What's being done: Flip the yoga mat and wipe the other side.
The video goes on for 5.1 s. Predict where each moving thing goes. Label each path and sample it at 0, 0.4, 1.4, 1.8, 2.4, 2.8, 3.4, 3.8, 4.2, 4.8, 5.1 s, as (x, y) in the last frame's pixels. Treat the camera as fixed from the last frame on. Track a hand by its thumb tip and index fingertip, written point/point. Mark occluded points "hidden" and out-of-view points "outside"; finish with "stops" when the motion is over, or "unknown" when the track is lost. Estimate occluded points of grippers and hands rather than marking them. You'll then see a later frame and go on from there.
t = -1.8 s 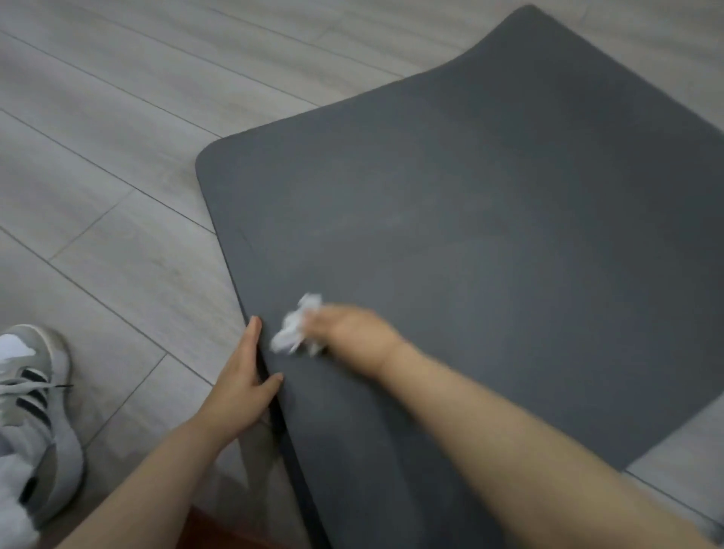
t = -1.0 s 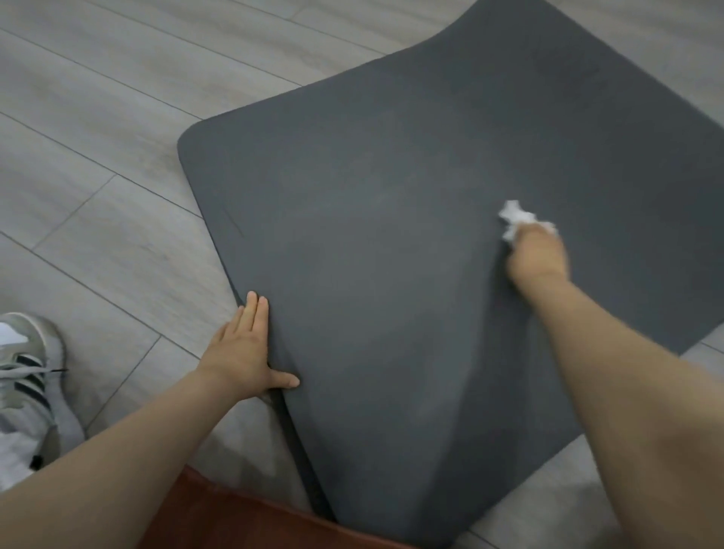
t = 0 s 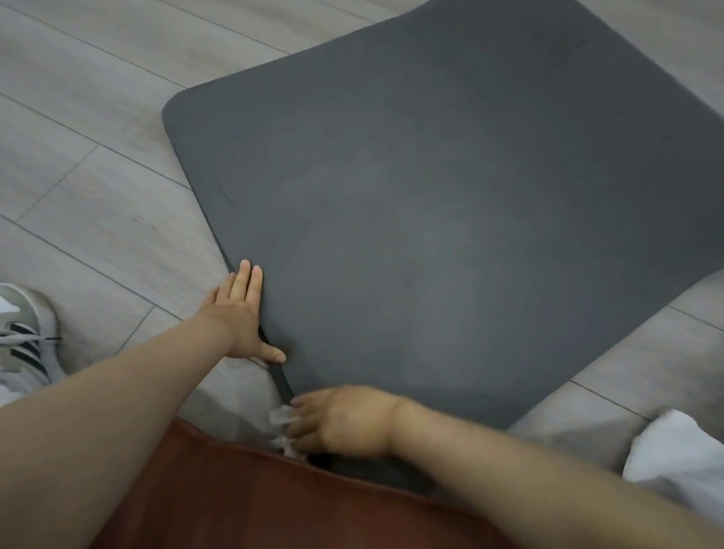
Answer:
crumpled white wipe: (285, 430) (466, 238) (353, 414) (440, 310) (498, 318) (537, 318) (550, 330) (396, 449) (468, 367) (464, 374) (447, 381)
left hand: (288, 357)/(255, 263) (289, 357)/(255, 262) (288, 359)/(254, 263) (288, 357)/(255, 263) (319, 390)/(296, 332) (321, 434)/(296, 338) (321, 434)/(296, 335) (326, 435)/(299, 338) (320, 434)/(316, 344) (323, 385)/(317, 393) (308, 427)/(347, 378)
right hand: (317, 444)/(307, 443) (472, 245)/(470, 238) (373, 406)/(356, 398) (455, 336)/(443, 311) (504, 359)/(496, 328) (530, 355)/(529, 326) (550, 370)/(539, 335) (419, 485)/(397, 449) (461, 415)/(450, 388) (486, 413)/(464, 379) (478, 412)/(456, 377)

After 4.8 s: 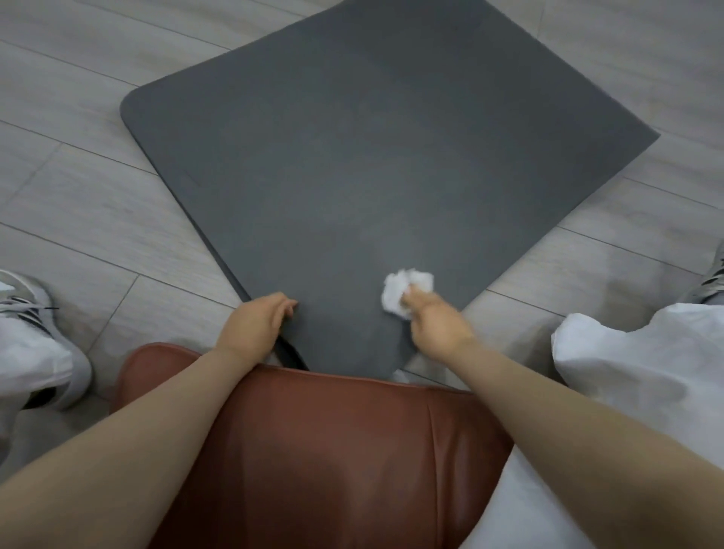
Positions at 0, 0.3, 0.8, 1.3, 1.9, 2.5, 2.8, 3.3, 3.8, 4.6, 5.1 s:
crumpled white wipe: (405, 291) (393, 298) (485, 296) (386, 343) (344, 365) (324, 366) (266, 293) (303, 315) (265, 262) (305, 229) (410, 279)
left hand: (293, 307)/(291, 322) (287, 346)/(314, 308) (310, 376)/(322, 311) (312, 371)/(320, 304) (309, 365)/(323, 303) (254, 314)/(224, 287) (229, 305)/(207, 284) (235, 284)/(225, 269) (295, 321)/(239, 259) stops
right hand: (424, 315)/(407, 296) (417, 314)/(401, 296) (485, 310)/(476, 304) (378, 360)/(365, 352) (364, 363)/(348, 365) (336, 369)/(340, 374) (257, 283)/(255, 278) (312, 320)/(315, 316) (285, 269)/(276, 254) (313, 234)/(322, 227) (430, 278)/(427, 278)

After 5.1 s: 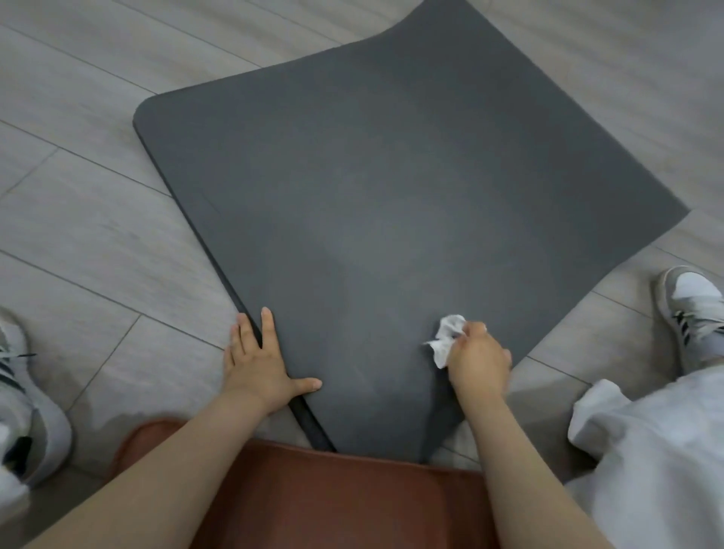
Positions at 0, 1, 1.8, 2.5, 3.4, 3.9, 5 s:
crumpled white wipe: (447, 340) (451, 312) (430, 275) (351, 239) (472, 268) (319, 215) (566, 297)
left hand: (324, 377)/(259, 302) (324, 374)/(260, 302) (325, 373)/(260, 302) (325, 373)/(258, 301) (353, 343)/(330, 271) (369, 346)/(350, 276) (370, 345)/(347, 275)
right hand: (470, 343)/(466, 341) (474, 315)/(475, 314) (448, 279)/(444, 251) (376, 246)/(372, 238) (473, 286)/(476, 290) (337, 220)/(336, 216) (560, 318)/(564, 317)

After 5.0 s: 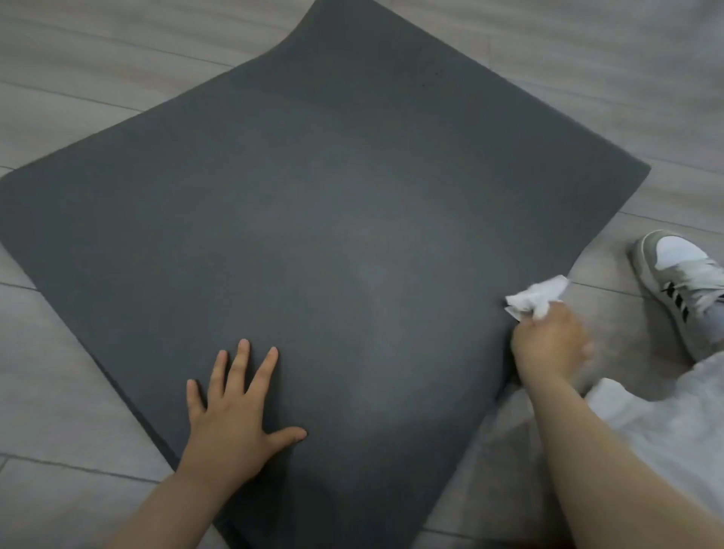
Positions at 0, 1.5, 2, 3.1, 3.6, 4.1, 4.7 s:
folded gray yoga mat: (311, 226) (311, 226) (311, 226) (356, 234) (348, 236) (278, 255) (259, 258)
crumpled white wipe: (536, 299) (439, 338) (398, 413) (399, 398) (324, 406) (125, 484) (290, 389)
left hand: (310, 422)/(267, 340) (285, 459)/(232, 411) (260, 490)/(200, 457) (240, 467)/(199, 382) (74, 400)/(88, 293) (1, 475)/outside (221, 490)/(200, 413)
right hand: (534, 325)/(539, 322) (457, 346)/(447, 345) (429, 501)/(401, 405) (411, 542)/(411, 429) (347, 482)/(330, 441) outside/(135, 512) (301, 413)/(297, 383)

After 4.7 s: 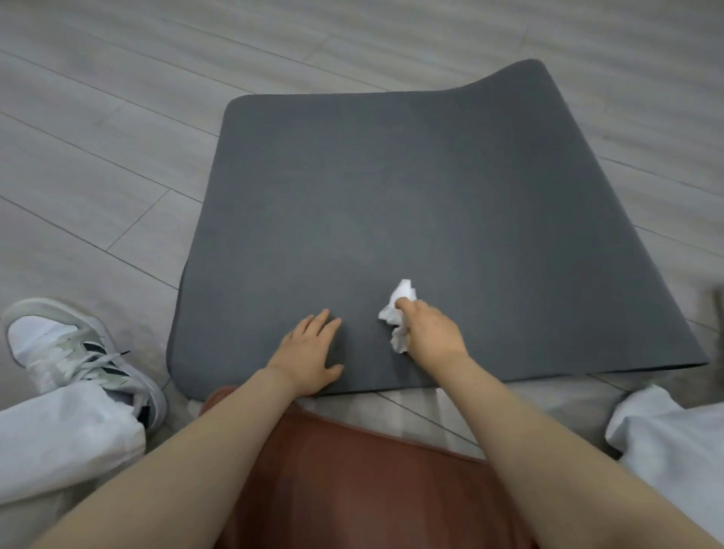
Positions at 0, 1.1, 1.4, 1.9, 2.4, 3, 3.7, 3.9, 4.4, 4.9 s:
folded gray yoga mat: (405, 217) (405, 217) (403, 218) (407, 226) (409, 252) (405, 235) stops
crumpled white wipe: (398, 314) (524, 318) (528, 322) (511, 354) (485, 386) (459, 360) (454, 239) (364, 240) (537, 260) (566, 298)
left hand: (343, 363)/(336, 314) (356, 357)/(387, 323) (357, 352)/(391, 323) (328, 320)/(364, 303) (288, 371)/(328, 340) (331, 332)/(348, 305) (375, 325)/(369, 300) (373, 324)/(369, 300) stops
right hand: (403, 330)/(403, 311) (504, 379)/(511, 328) (516, 359)/(517, 323) (492, 385)/(496, 353) (461, 422)/(466, 388) (470, 361)/(461, 341) (448, 256)/(444, 232) (363, 264)/(350, 242) (519, 255)/(524, 254) (576, 296)/(567, 300)

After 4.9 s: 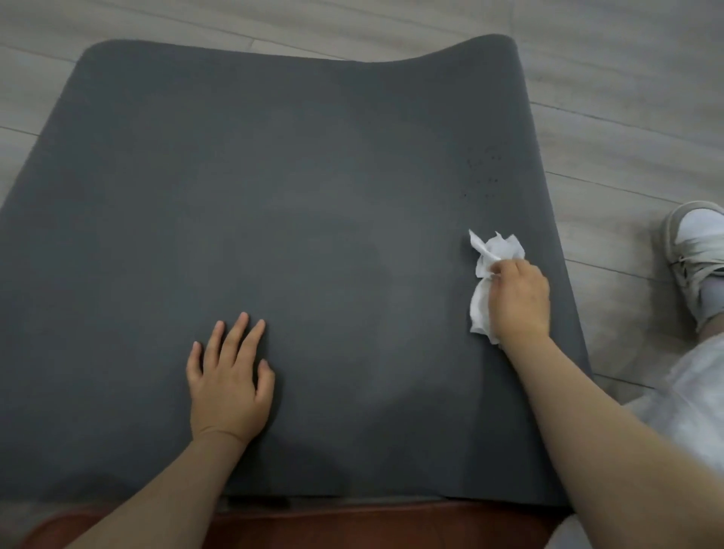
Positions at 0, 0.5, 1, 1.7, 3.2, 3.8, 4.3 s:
crumpled white wipe: (492, 277) (358, 315) (285, 326) (247, 336) (247, 388) (232, 444) (446, 396)
left hand: (259, 362)/(257, 325) (258, 362)/(257, 326) (255, 361)/(255, 327) (247, 360)/(252, 327) (262, 458)/(239, 363) (252, 455)/(208, 385) (245, 476)/(221, 399)
right hand: (502, 275)/(493, 279) (367, 297)/(365, 296) (283, 318)/(281, 314) (275, 364)/(253, 332) (291, 403)/(257, 370) (277, 454)/(233, 429) (429, 414)/(426, 370)

